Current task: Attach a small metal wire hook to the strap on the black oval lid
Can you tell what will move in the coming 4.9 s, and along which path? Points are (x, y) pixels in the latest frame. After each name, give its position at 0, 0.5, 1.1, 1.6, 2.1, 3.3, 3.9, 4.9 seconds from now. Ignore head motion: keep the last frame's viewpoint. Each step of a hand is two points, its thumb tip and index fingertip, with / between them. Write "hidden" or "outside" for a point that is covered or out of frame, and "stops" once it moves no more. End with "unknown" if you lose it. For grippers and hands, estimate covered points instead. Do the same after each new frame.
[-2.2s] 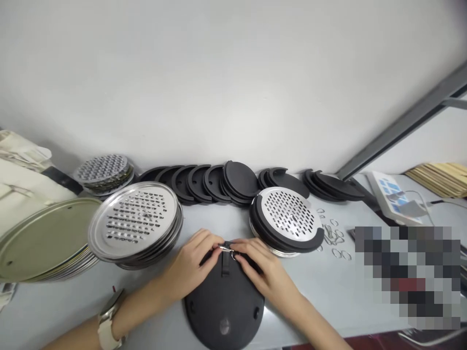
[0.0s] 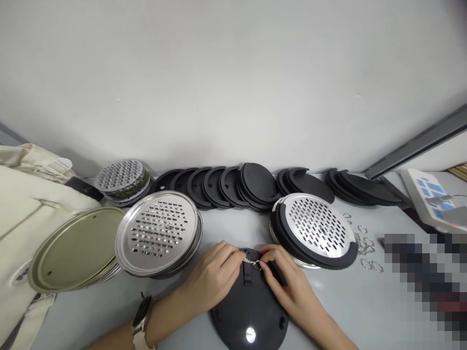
black oval lid with strap: (250, 300) (249, 305) (250, 310) (251, 310) (251, 312) (252, 326) stops
small metal wire hook: (253, 263) (252, 262) (252, 265) (253, 268) (253, 275) (258, 275) (251, 272) (249, 270)
left hand: (237, 262)/(246, 262) (238, 263)/(249, 263) (241, 264)/(248, 263) (240, 265)/(250, 263) (245, 275)/(254, 272) (257, 313)/(263, 259) (256, 309)/(260, 259) (257, 311)/(256, 247)
right hand: (265, 266)/(263, 268) (267, 274)/(254, 262) (266, 274)/(257, 268) (266, 278)/(257, 268) (264, 282)/(255, 275) (270, 283)/(254, 270) (267, 282)/(250, 266) (266, 281)/(249, 268)

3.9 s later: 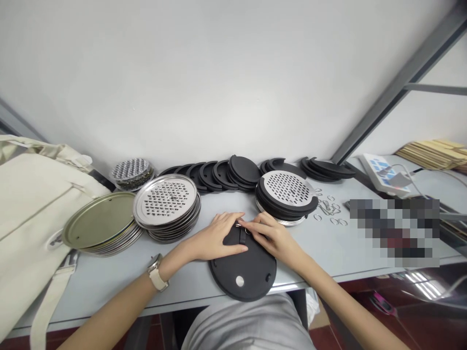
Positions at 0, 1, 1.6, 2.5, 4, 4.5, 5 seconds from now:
left hand: (245, 250)/(247, 217) (246, 250)/(243, 208) (246, 248)/(249, 221) (239, 226)/(244, 228) stops

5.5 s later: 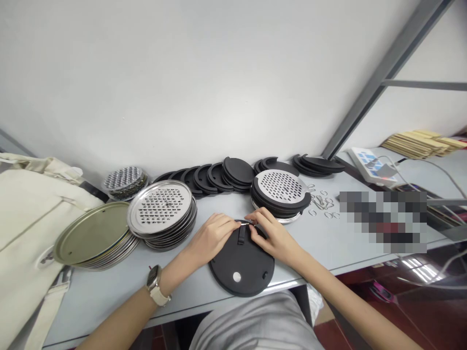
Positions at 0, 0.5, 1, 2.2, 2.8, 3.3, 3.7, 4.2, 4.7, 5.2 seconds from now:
black oval lid with strap: (242, 257) (242, 257) (240, 254) (238, 249) stops
small metal wire hook: (244, 224) (245, 225) (238, 220) (230, 217) stops
left hand: (234, 231)/(241, 229) (234, 231)/(244, 227) (229, 228)/(238, 224) (227, 220)/(230, 222) (225, 220)/(231, 223) (225, 219)/(230, 225) (225, 220)/(229, 226) (227, 218)/(232, 226) stops
right hand: (252, 228)/(245, 223) (251, 224)/(245, 225) (245, 220)/(237, 221) (230, 209)/(221, 208) (229, 213)/(222, 211) (230, 214)/(222, 212) (233, 214)/(223, 211) (234, 212)/(225, 209) (231, 210)/(224, 208) (229, 212)/(222, 209)

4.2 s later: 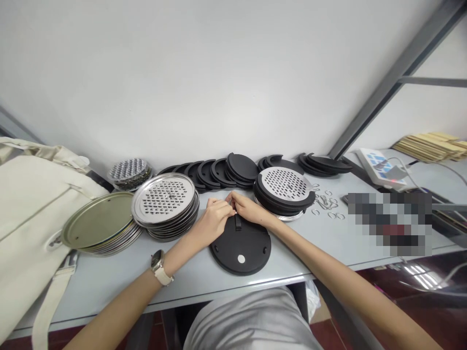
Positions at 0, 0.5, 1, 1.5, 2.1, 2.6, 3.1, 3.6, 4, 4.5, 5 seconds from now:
black oval lid with strap: (240, 242) (239, 242) (240, 242) (239, 241) (238, 241) (237, 241) (239, 242) (240, 243) (240, 243) (238, 247) (234, 257)
small metal wire hook: (234, 211) (233, 210) (233, 210) (233, 209) (231, 207) (232, 207) (229, 206) (229, 203) (243, 212) (243, 223) (244, 220)
left hand: (228, 212)/(233, 220) (230, 211)/(233, 219) (230, 212)/(234, 219) (231, 211)/(234, 217) (229, 212)/(232, 214) (229, 211)/(231, 213) (225, 208)/(229, 208) (223, 207)/(222, 191) (226, 211)/(233, 213) (228, 212)/(231, 218) (237, 218)/(240, 223)
right hand: (235, 207)/(227, 204) (233, 205)/(226, 203) (231, 207)/(223, 203) (232, 201)/(225, 203) (234, 199)/(227, 202) (234, 197)/(228, 196) (232, 198)/(228, 201) (233, 198)/(232, 208) (248, 211)/(246, 218) (249, 222)/(253, 231) (249, 221)/(252, 230)

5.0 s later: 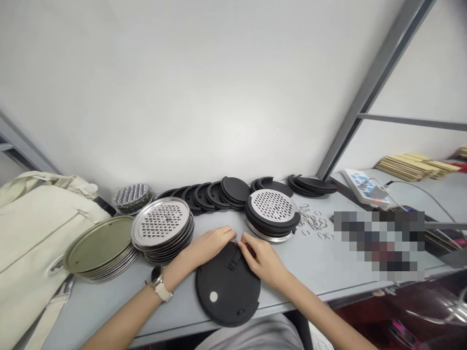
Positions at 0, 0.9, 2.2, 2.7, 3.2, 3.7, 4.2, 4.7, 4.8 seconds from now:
black oval lid with strap: (228, 282) (224, 272) stops
left hand: (231, 240)/(234, 245) (234, 231)/(235, 238) stops
right hand: (241, 243)/(244, 252) (247, 247)/(250, 258) (244, 248)/(252, 260) (244, 249)/(252, 258) (243, 252)/(251, 261) stops

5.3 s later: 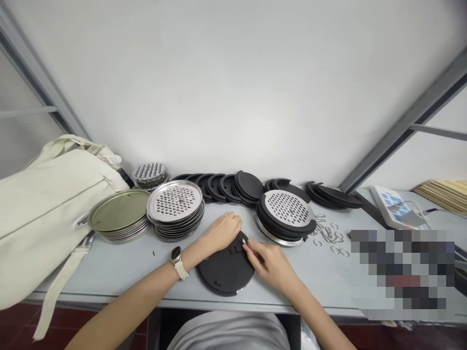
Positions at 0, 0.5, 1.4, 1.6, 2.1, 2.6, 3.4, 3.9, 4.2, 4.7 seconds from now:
black oval lid with strap: (226, 261) (226, 261) (227, 261) (228, 261) (229, 262) (235, 273) stops
left hand: (240, 224)/(238, 229) (240, 223)/(238, 228) (239, 226)/(238, 230) (238, 227)/(237, 231) (236, 223)/(235, 228) (219, 226)/(223, 226) (221, 226)/(225, 225) (228, 229)/(230, 229) (232, 228)/(231, 231) (233, 229)/(231, 230)
right hand: (248, 248)/(253, 260) (247, 247)/(258, 259) (256, 245)/(255, 246) (253, 243)/(253, 243) (251, 243)/(245, 239) (250, 242)/(243, 238) (249, 245)/(240, 241) stops

